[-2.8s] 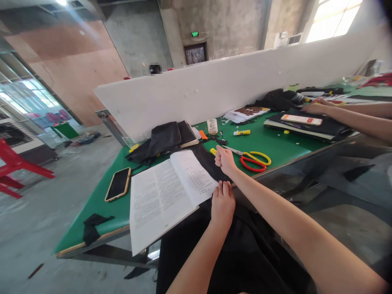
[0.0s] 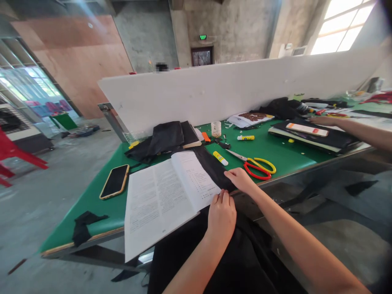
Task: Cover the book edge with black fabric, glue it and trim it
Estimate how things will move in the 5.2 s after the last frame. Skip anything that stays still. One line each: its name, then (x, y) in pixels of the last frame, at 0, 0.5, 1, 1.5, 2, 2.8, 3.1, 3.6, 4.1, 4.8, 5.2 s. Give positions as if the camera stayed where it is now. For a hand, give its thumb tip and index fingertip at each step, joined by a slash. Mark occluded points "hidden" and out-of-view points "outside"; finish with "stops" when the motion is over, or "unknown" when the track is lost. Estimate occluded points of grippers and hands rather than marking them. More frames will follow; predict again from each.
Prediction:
book with black fabric cover: (173, 194) (173, 194) (173, 194) (173, 194) (173, 194) (173, 194) (173, 194) (174, 197) (176, 201) (159, 214) (166, 216)
left hand: (230, 204)/(231, 198) (230, 204)/(230, 198) (232, 204)/(231, 197) (237, 204)/(232, 196) (234, 204)/(231, 196) (215, 270)/(216, 255) (134, 265)/(143, 251) (139, 242)/(140, 230) (135, 261)/(135, 250) (151, 262)/(150, 251) (149, 269)/(149, 261)
right hand: (223, 173)/(237, 178) (218, 169)/(228, 180) (222, 159)/(234, 171) (224, 160)/(234, 171) (215, 162)/(226, 172) (256, 177)/(258, 193) (235, 194)/(233, 210) (223, 188)/(219, 202) (229, 187)/(235, 203) (166, 237)/(155, 220) (156, 259)/(148, 244)

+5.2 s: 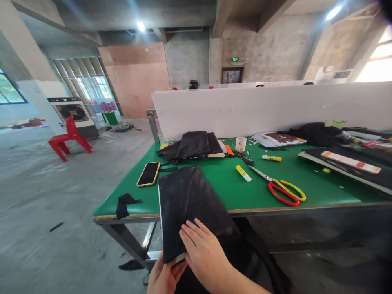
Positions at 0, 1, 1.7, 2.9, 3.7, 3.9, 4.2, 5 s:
book with black fabric cover: (193, 212) (207, 200) (208, 199) (210, 197) (210, 192) (210, 198) stops
left hand: (175, 254)/(174, 248) (158, 226)/(154, 230) (204, 162)/(204, 158) (205, 164)/(210, 164) (229, 193)/(233, 189) (244, 231)/(241, 215) (237, 222)/(238, 224) (237, 220)/(235, 210)
right hand: (183, 246)/(178, 232) (255, 210)/(261, 216) (256, 210)/(269, 223) (258, 208)/(264, 218) (253, 203)/(264, 214) stops

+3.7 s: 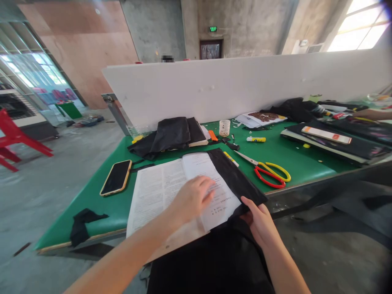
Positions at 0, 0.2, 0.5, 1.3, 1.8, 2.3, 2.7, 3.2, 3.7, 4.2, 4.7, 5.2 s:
book with black fabric cover: (190, 194) (190, 200) (190, 198) (190, 197) (193, 196) (195, 196) (159, 201) (166, 210) (164, 209) (168, 211) (169, 205) (168, 200)
left hand: (213, 192)/(217, 185) (232, 234)/(228, 216) (224, 225)/(225, 227) (223, 222)/(221, 209) (195, 159)/(191, 149) (193, 162)/(193, 157) (125, 168)/(129, 162) (91, 274)/(104, 262) (115, 242)/(136, 236) (130, 254)/(133, 245) (137, 250)/(135, 241) (128, 237)/(139, 227)
right hand: (241, 197)/(252, 207) (241, 198)/(253, 207) (242, 196)/(253, 205) (242, 198)/(253, 207) (241, 197)/(253, 207) (236, 191)/(238, 189) (163, 227)/(149, 196) (134, 272)/(133, 240) (161, 183)/(167, 162) (152, 192)/(159, 174) (191, 174)/(184, 169) (261, 171)/(265, 166)

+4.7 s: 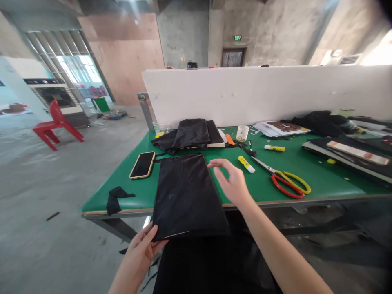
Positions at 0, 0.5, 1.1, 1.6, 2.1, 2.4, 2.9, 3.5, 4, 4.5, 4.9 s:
red and yellow scissors: (281, 177) (277, 176) (276, 176) (281, 180) (317, 189) (358, 199) (304, 207) (313, 214) (285, 223) (284, 241) (268, 231)
left hand: (160, 228)/(158, 220) (153, 216)/(161, 210) (154, 276)/(156, 269) (153, 276)/(156, 267) (153, 282)/(155, 276) (160, 277)/(161, 273) (156, 278)/(158, 276) (173, 265)/(177, 262) (203, 251)/(207, 251) (220, 239)/(228, 245) (225, 226)/(234, 236)
right hand: (217, 168)/(211, 163) (279, 179)/(283, 175) (274, 181)/(278, 180) (277, 181)/(290, 186) unknown

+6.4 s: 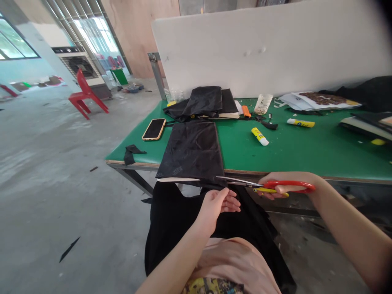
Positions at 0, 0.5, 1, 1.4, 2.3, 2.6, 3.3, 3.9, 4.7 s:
red and yellow scissors: (263, 186) (259, 187) (259, 189) (260, 191) (257, 186) (254, 186) (251, 189) (243, 188) (242, 189)
right hand: (279, 192)/(266, 199) (262, 191)/(265, 199) (260, 196)/(268, 197) (268, 199)/(264, 199) (265, 192)/(263, 196) (256, 194)/(260, 193) (257, 200)/(259, 198) (248, 196)/(248, 197) (242, 200)/(252, 193)

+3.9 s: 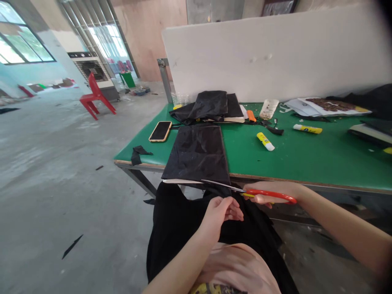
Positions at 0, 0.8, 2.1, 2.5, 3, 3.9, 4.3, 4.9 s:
red and yellow scissors: (249, 193) (248, 193) (241, 193) (241, 194) (241, 196) stops
left hand: (234, 197)/(239, 208) (234, 198)/(239, 208) (233, 203)/(237, 214) (233, 203)/(237, 214) (233, 204)/(238, 218) (226, 205)/(231, 219) (228, 204)/(233, 220) (234, 203)/(240, 217)
right hand: (254, 201)/(254, 202) (247, 205)/(257, 198) (244, 206)/(248, 200) (241, 205)/(249, 202) unknown

